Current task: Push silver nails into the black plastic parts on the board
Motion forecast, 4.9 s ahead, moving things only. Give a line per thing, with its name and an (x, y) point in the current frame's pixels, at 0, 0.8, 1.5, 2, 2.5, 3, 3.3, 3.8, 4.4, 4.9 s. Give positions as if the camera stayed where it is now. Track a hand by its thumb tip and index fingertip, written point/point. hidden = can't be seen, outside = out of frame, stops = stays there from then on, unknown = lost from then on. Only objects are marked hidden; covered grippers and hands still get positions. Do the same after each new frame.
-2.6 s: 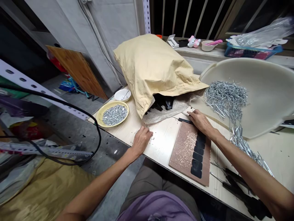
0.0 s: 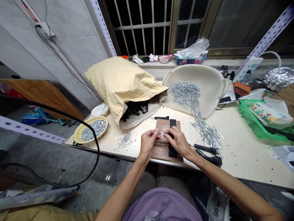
black plastic part with silver nail: (172, 136) (197, 126) (196, 124) (195, 134) (196, 135) (201, 129) (200, 127) (201, 137) (217, 150) hidden
bunch of black plastic parts fitted with nails: (208, 154) (208, 154) (208, 154) (208, 154) (208, 154) (208, 154) (208, 154) (208, 154) (212, 154) (258, 169)
left hand: (160, 131)/(160, 130) (163, 136)/(159, 128) (163, 136)/(159, 128) (163, 136)/(159, 128) (174, 137)/(175, 137) (169, 137)/(169, 130) (167, 139)/(166, 131) stops
right hand: (165, 134)/(165, 135) (179, 128)/(180, 130) (180, 129)/(180, 133) (179, 135)/(180, 138) (178, 137)/(179, 138) (185, 129)/(184, 130) (183, 131)/(184, 133) (185, 140)/(184, 142) (196, 147)/(195, 147) (245, 148)/(250, 151)

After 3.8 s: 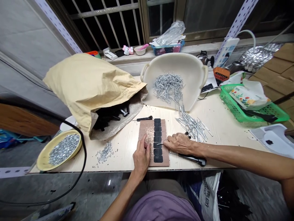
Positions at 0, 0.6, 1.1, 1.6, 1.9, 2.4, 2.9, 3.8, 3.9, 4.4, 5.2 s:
black plastic part with silver nail: (185, 135) (202, 146) hidden hidden hidden hidden hidden hidden hidden hidden hidden
black plastic part with silver nail: (145, 118) (145, 118) (145, 118) (145, 118) (143, 120) (149, 112) (147, 131) (150, 151) (147, 151) (150, 155) (170, 156)
bunch of black plastic parts fitted with nails: (192, 158) (197, 154) (238, 166) hidden hidden hidden hidden hidden hidden hidden hidden
left hand: (149, 144)/(146, 134) (148, 145)/(146, 135) (147, 145)/(145, 136) (139, 151)/(138, 142) (108, 157)/(110, 153) (110, 154)/(112, 152) (108, 150)/(111, 150) (142, 144)/(139, 141) (141, 145)/(139, 141) (130, 149)/(133, 145) (133, 150)/(136, 149)
right hand: (170, 141)/(169, 142) (181, 146)/(180, 146) (226, 144)/(231, 145) (192, 154)/(191, 144) (134, 121)/(136, 120) (141, 113)/(140, 113) (135, 135)/(130, 131) (147, 153)/(144, 145) (147, 155)/(142, 147) (141, 156)/(137, 150) (143, 152)/(144, 150)

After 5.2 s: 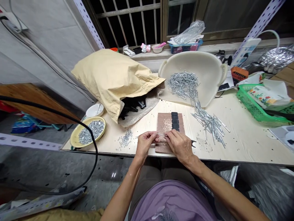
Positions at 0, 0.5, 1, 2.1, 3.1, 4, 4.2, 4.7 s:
black plastic part with silver nail: (189, 143) (192, 141) (196, 140) (201, 137) (203, 138) (203, 138) (203, 137) (203, 134)
left hand: (157, 134)/(158, 134) (160, 135)/(160, 135) (164, 133)/(163, 137) (170, 130)/(171, 130) (173, 131)/(171, 136) (172, 129)/(171, 133) (173, 130)/(172, 133) (170, 129)/(170, 135)
right hand: (166, 137)/(166, 136) (168, 137)/(169, 138) (171, 135)/(171, 136) (177, 132)/(177, 132) (178, 133)/(178, 135) (178, 132)/(177, 133) stops

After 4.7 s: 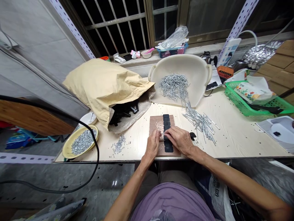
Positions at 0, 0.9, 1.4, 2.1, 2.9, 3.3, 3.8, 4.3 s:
black plastic part with silver nail: (189, 136) (187, 138) (189, 135) (190, 123) (189, 120) (187, 127) (192, 129) hidden
left hand: (159, 132)/(161, 138) (160, 132)/(158, 140) (160, 131)/(164, 133) (155, 130)/(156, 126) stops
right hand: (166, 134)/(167, 135) (166, 136)/(166, 136) (169, 133)/(170, 134) (172, 126)/(173, 129) (171, 125)/(171, 128) (168, 135)/(171, 136) (171, 131)/(173, 133) (252, 172)/(250, 172)

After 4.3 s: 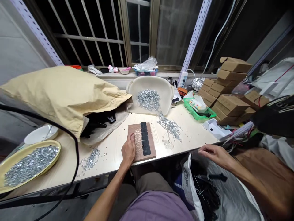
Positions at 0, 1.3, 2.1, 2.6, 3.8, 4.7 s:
bunch of black plastic parts: hidden (118, 124) (95, 125) (102, 128) (104, 124) (109, 124)
left hand: (134, 136)/(134, 133) (114, 121)/(121, 123) (101, 123)/(105, 126) (105, 124)/(105, 127) (109, 121)/(109, 121) (116, 123)/(114, 121)
right hand: (200, 152)/(201, 155) (116, 124)/(117, 121) (88, 121)/(87, 118) unknown

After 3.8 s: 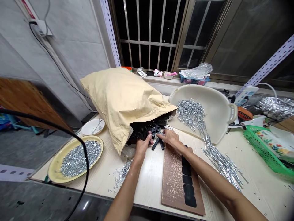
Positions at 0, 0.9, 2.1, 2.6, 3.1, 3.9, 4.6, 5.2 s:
bunch of black plastic parts: (146, 134) (152, 136) (185, 155) (182, 158) (190, 164) (193, 169) (205, 174) (201, 176)
long silver nail: hidden hidden hidden (226, 152) (223, 172) (216, 166) hidden hidden
left hand: (152, 133)/(151, 132) (160, 140)/(157, 134) (199, 168)/(197, 165) (196, 167)/(192, 160) (202, 175)/(199, 169) (211, 183)/(208, 183) (216, 189)/(210, 174) (215, 190)/(211, 185)
right hand: (159, 132)/(165, 135) (164, 134)/(166, 126) (245, 168)/(241, 167) (241, 160)/(229, 153) (240, 170)/(226, 170) (254, 164)/(248, 162) (249, 181)/(234, 162) (239, 167)/(237, 169)

